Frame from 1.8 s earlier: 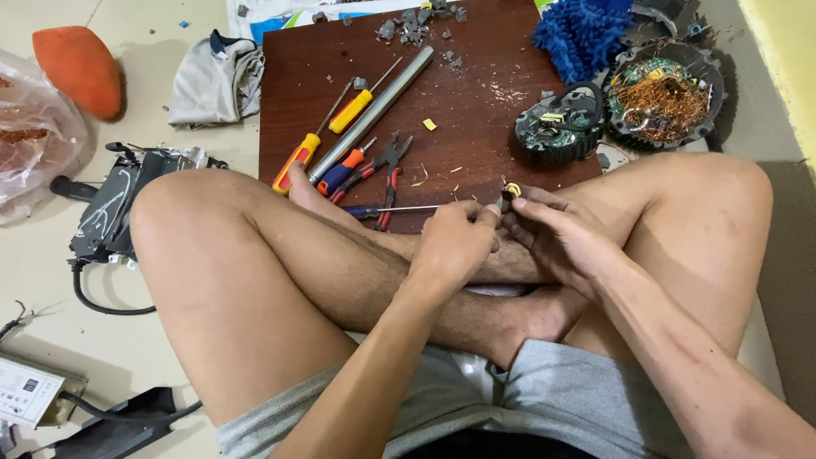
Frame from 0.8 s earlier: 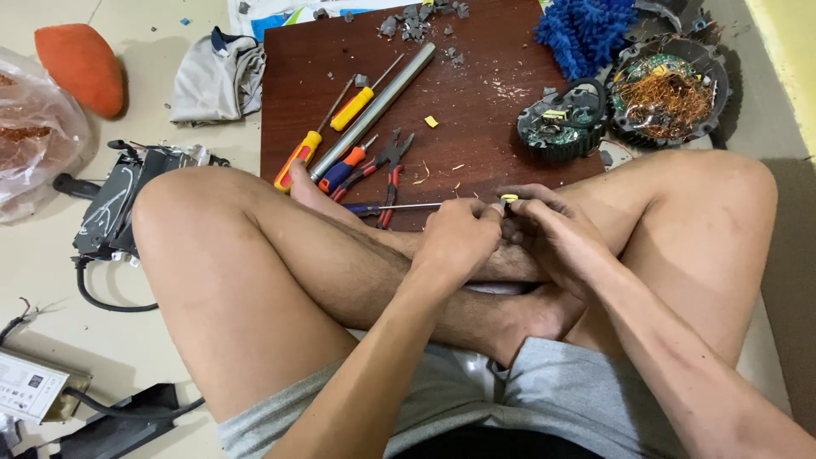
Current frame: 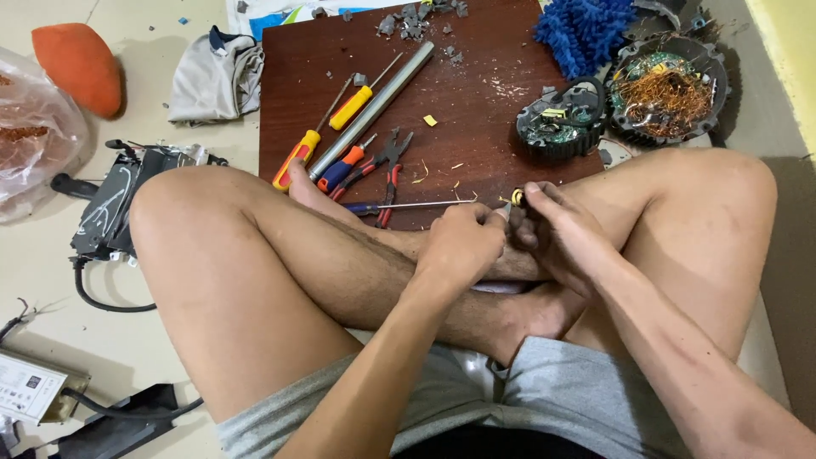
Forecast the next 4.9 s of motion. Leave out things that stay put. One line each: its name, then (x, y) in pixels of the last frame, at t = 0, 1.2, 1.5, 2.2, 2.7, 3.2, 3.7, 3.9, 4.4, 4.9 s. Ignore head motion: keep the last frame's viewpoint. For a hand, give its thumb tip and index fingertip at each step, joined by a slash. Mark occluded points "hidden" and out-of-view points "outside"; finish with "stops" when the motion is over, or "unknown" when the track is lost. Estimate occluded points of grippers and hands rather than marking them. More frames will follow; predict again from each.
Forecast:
left hand: (498, 225)/(502, 228) (504, 225)/(509, 240) (505, 226)/(511, 243) (510, 222)/(511, 236) (510, 219)/(513, 236) (502, 209)/(512, 228) (498, 226)/(502, 224) (497, 214)/(500, 212) (495, 212)/(492, 191) (507, 220)/(514, 192)
right hand: (528, 184)/(524, 188) (527, 200)/(525, 192) (524, 200)/(522, 192) (535, 202)/(523, 201) (536, 203)/(521, 198) (533, 202)/(520, 197) (518, 192)/(519, 186) (526, 193)/(514, 189) (515, 194)/(508, 191) (525, 190)/(520, 195)

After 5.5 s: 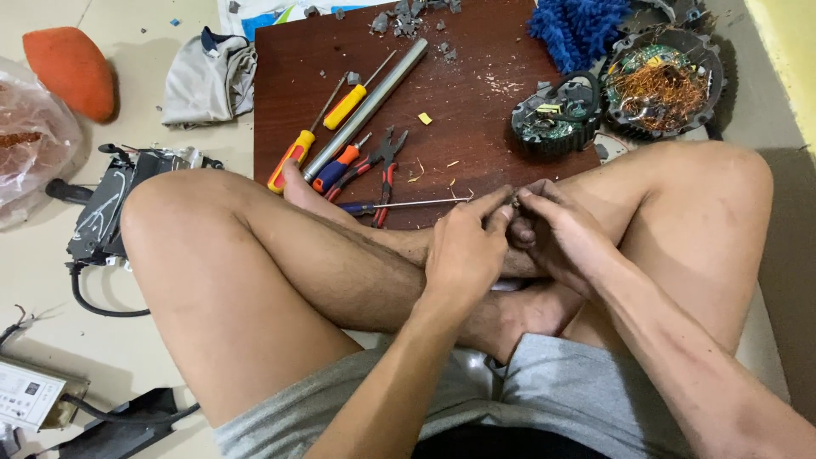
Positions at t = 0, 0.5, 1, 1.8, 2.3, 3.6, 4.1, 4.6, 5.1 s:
left hand: (503, 215)/(512, 193) (509, 218)/(510, 192) (515, 211)/(516, 191) (506, 211)/(506, 188) (499, 216)/(495, 194) (501, 207)/(492, 195) (473, 191)/(472, 186) (492, 212)/(490, 200) (495, 212)/(491, 200)
right hand: (517, 191)/(525, 193) (517, 191)/(521, 195) (515, 192)/(517, 198) (513, 191)/(511, 181) (514, 195)/(512, 181) (511, 197)/(513, 183) (507, 199)/(505, 184) (512, 199)/(512, 186) (513, 197)/(512, 182)

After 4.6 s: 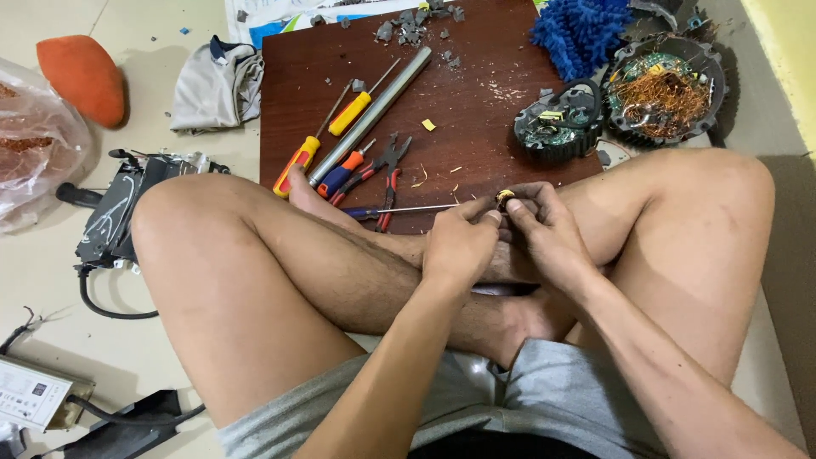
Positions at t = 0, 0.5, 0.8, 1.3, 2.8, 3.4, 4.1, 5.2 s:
small yellow-taped copper coil: (505, 198) (505, 198) (505, 198) (506, 199) (494, 193) (499, 198) (505, 204) (487, 192)
knife with wooden handle: hidden hidden hidden hidden (436, 297) (460, 289) (470, 289) (456, 282)
left hand: (496, 218)/(493, 205) (499, 217)/(494, 205) (498, 216)/(491, 204) (498, 219)/(491, 207) (465, 217)/(462, 213) (473, 214)/(472, 207) (478, 201)/(465, 200) (464, 199)/(478, 199)
right hand: (516, 205)/(515, 192) (517, 202)/(515, 188) (514, 203)/(512, 188) (517, 202)/(516, 187) (490, 196)/(477, 181) (499, 178)/(491, 171) (511, 201)/(500, 195) (487, 190)/(481, 187)

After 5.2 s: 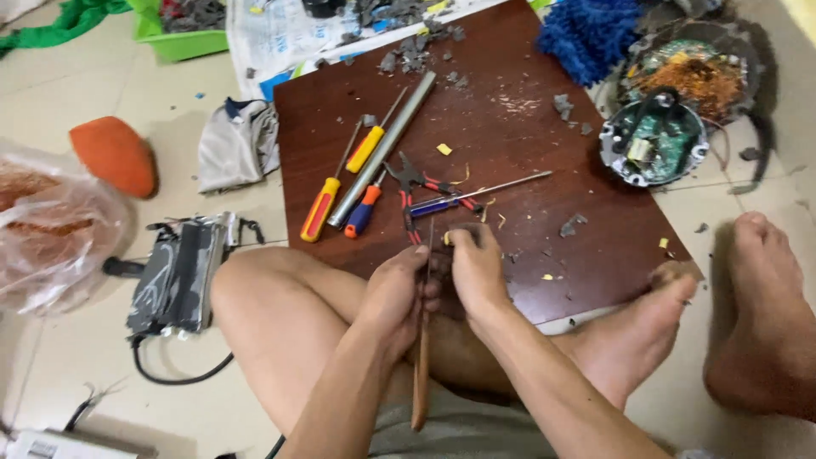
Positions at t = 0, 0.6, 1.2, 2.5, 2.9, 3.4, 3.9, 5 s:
small yellow-taped copper coil: (447, 238) (458, 234) (472, 229) (446, 214) (444, 214) (447, 215) (455, 211) (456, 217)
left hand: (423, 248)/(437, 246) (434, 247)/(428, 248) (451, 234)/(463, 255) (432, 243)/(448, 254) (435, 239)/(448, 249) (429, 234)/(444, 247) (442, 229)/(456, 246) (445, 233)/(459, 249)
right hand: (445, 237)/(443, 235) (443, 242)/(445, 234) (474, 221)/(467, 233) (460, 205)/(451, 234) (461, 209)/(449, 240) (464, 213)/(455, 225) (467, 211)/(454, 218) (475, 213)/(453, 227)

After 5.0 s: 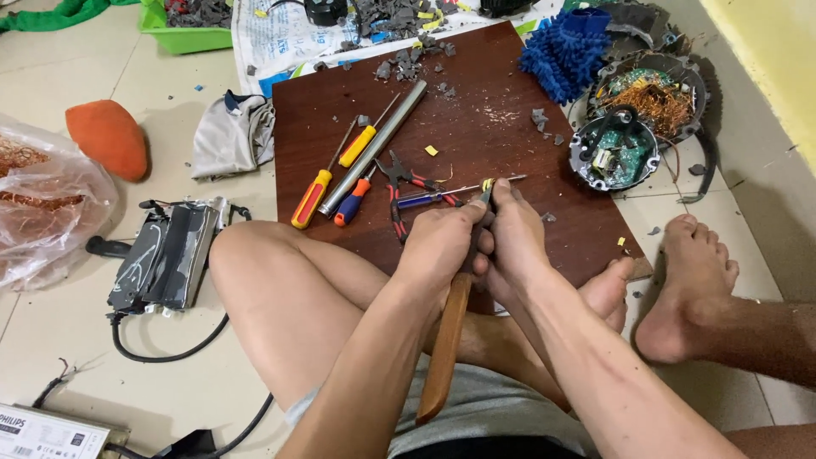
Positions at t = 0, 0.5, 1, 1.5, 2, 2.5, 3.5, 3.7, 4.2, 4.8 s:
small yellow-taped copper coil: (487, 186) (476, 200) (431, 207) (443, 210) (468, 218) (499, 229) (462, 211) (466, 225) (476, 216) (476, 218)
knife with wooden handle: (456, 300) (461, 317) (418, 316) (421, 320) (447, 317) (457, 333) (434, 306) (425, 300) (445, 315) (450, 321)
left hand: (479, 202)/(491, 220) (470, 218)/(485, 239) (417, 219)/(434, 247) (430, 219)/(446, 240) (450, 225)/(468, 242) (466, 242)/(481, 255) (443, 222)/(452, 232) (435, 221)/(444, 229) (461, 233)/(472, 245) (464, 238)/(469, 247)
right hand: (508, 182)/(483, 197) (490, 192)/(485, 202) (440, 198)/(436, 213) (454, 203)/(446, 216) (466, 217)/(457, 236) (507, 216)/(496, 228) (471, 208)/(465, 201) (474, 218)/(472, 213) (482, 217)/(485, 218) (484, 218)/(488, 217)

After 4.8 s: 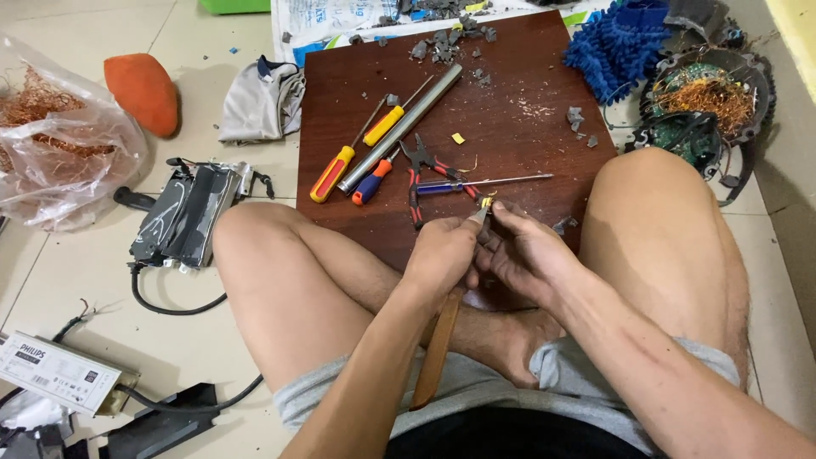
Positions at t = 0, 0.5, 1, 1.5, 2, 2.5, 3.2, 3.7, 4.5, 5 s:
knife with wooden handle: (450, 305) (476, 312) (458, 299) (472, 196) (415, 273) (416, 277) hidden hidden hidden hidden
left hand: (473, 224)/(478, 233) (477, 225)/(495, 242) (460, 213)/(477, 230) (463, 205)/(465, 205) (478, 223)/(478, 206) (485, 225)/(491, 202) (494, 223)/(496, 201) stops

